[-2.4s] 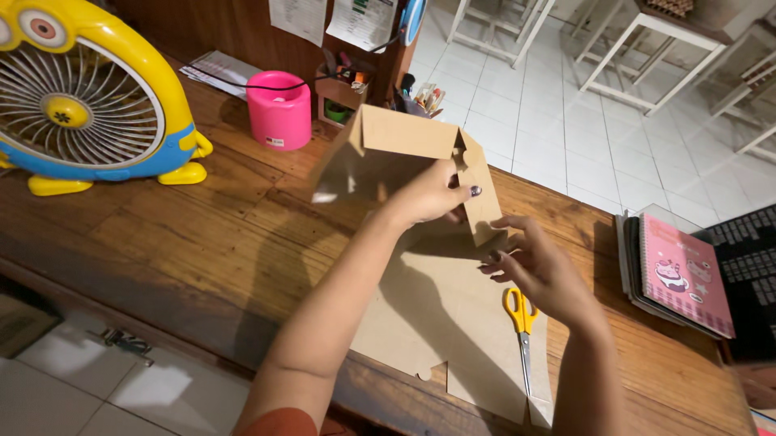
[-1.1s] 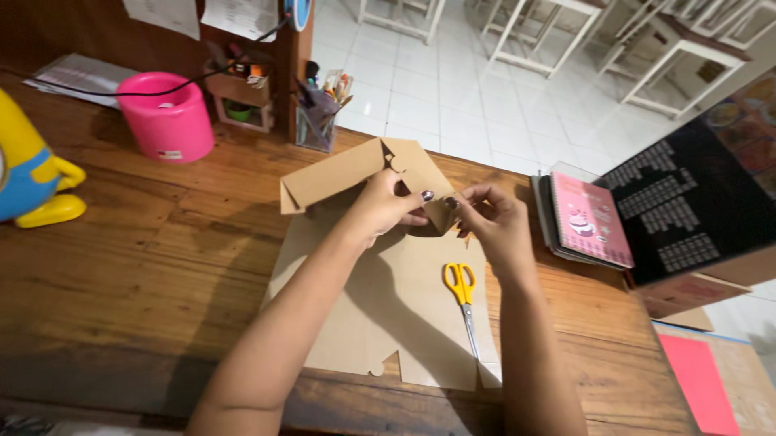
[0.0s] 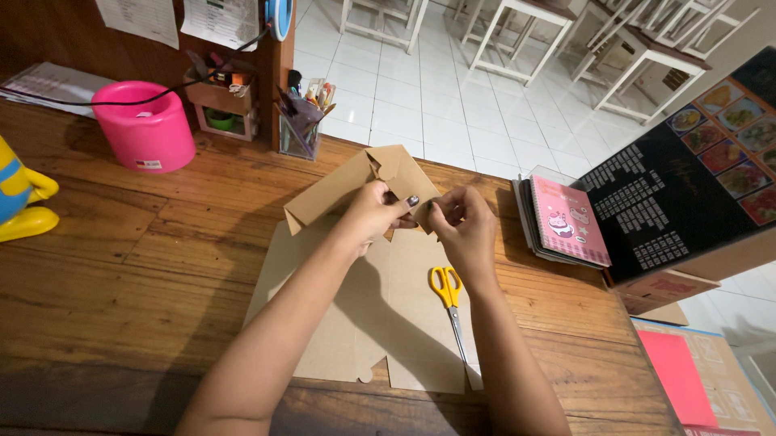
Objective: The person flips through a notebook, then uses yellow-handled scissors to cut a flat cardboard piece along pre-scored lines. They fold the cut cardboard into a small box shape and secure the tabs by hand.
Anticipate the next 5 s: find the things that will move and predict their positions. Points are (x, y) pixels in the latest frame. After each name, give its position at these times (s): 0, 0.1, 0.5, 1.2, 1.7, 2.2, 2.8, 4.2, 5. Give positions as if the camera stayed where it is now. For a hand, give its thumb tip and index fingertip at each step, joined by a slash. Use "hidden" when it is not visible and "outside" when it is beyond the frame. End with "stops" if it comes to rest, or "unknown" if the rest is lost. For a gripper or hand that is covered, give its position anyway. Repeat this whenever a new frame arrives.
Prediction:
brown folded cardboard box: (370, 188) (369, 189) (370, 190) (382, 212) (384, 214) (385, 214) (384, 213) (420, 247) (410, 243)
left hand: (412, 200)/(408, 199) (412, 200)/(408, 199) (409, 196)/(407, 194) (398, 197)/(404, 197) (407, 214)/(412, 215) (406, 212)/(409, 215) (405, 207)/(411, 210) (429, 191)/(427, 177) (443, 204)/(446, 195)
right hand: (433, 206)/(443, 206) (433, 206)/(444, 205) (431, 201)/(440, 198) (432, 209)/(435, 177) (442, 209)/(436, 195) (442, 215)/(435, 209) (441, 220)/(431, 208) (451, 220)/(468, 174) (469, 197)/(464, 198)

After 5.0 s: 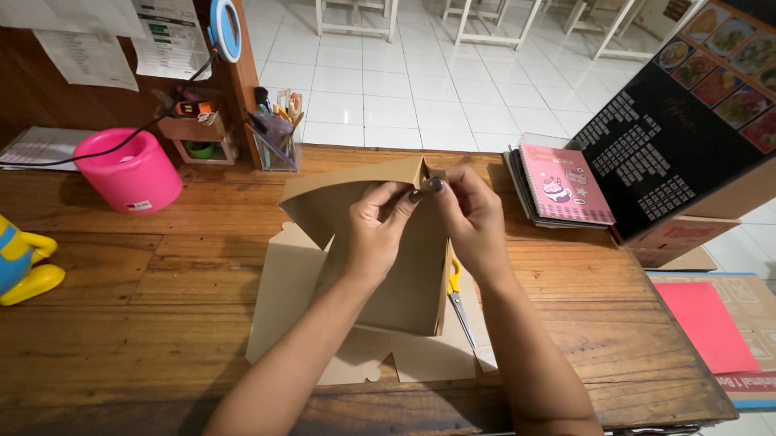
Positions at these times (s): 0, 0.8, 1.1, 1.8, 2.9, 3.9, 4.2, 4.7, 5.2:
brown folded cardboard box: (388, 242) (371, 244) (369, 242) (362, 231) (406, 182) (424, 181) (442, 195) (438, 209) (428, 222)
left hand: (416, 196)/(418, 186) (405, 197)/(405, 186) (410, 196)/(409, 189) (389, 187)/(392, 178) (353, 159)/(347, 154) (392, 172)/(372, 178) (425, 205)/(374, 171) (392, 186)/(396, 191) (378, 190)/(391, 196)
right hand: (439, 186)/(434, 187) (432, 192)/(429, 185) (429, 190)/(424, 183) (406, 200)/(400, 183) (476, 179)/(487, 135) (404, 212)/(429, 147) (434, 194)/(421, 168) (432, 196)/(426, 191) (436, 189)/(430, 196)

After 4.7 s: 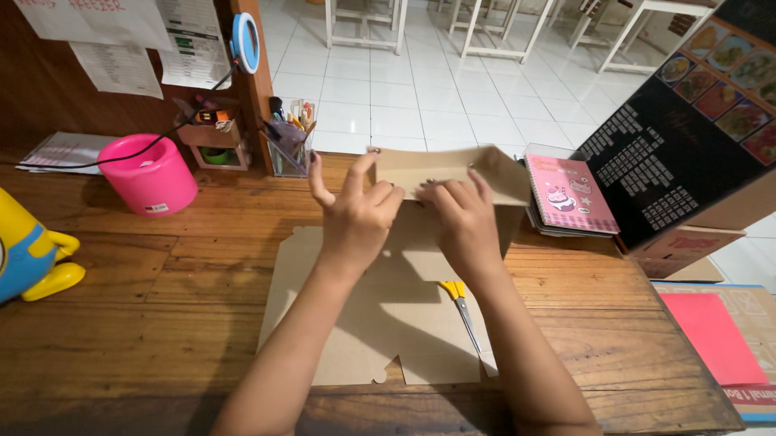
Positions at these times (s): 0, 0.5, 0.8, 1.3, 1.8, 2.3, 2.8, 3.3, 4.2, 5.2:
brown folded cardboard box: (436, 212) (427, 225) (417, 222) (412, 222) (406, 217) (396, 216) (419, 199) (449, 129) (408, 161) (417, 149)
left hand: (392, 190)/(396, 195) (379, 194)/(391, 199) (373, 194)/(391, 195) (354, 182)/(376, 188) (346, 171)/(360, 181) (334, 163)/(346, 177) (368, 169)/(369, 176) (389, 188)/(365, 167) (406, 197)/(370, 133) (394, 247)/(372, 138)
right hand: (430, 200)/(425, 195) (434, 193)/(429, 199) (443, 198)/(433, 194) (450, 190)/(441, 190) (456, 186)/(447, 184) (462, 184)/(458, 177) (522, 160)/(494, 148) (565, 162)/(554, 149) (446, 215)/(441, 157) (408, 224)/(445, 166)

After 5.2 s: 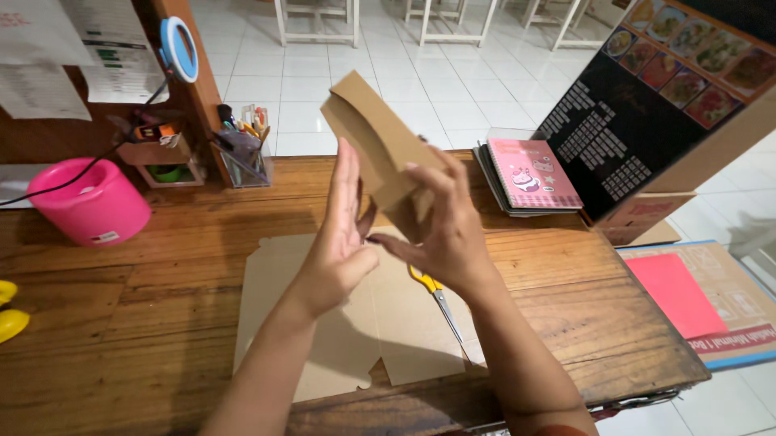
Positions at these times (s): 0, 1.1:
brown folded cardboard box: (386, 151) (558, 149)
left hand: (369, 252)/(338, 143) (351, 214)/(320, 148)
right hand: (383, 228)/(414, 167) (547, 167)/(551, 146)

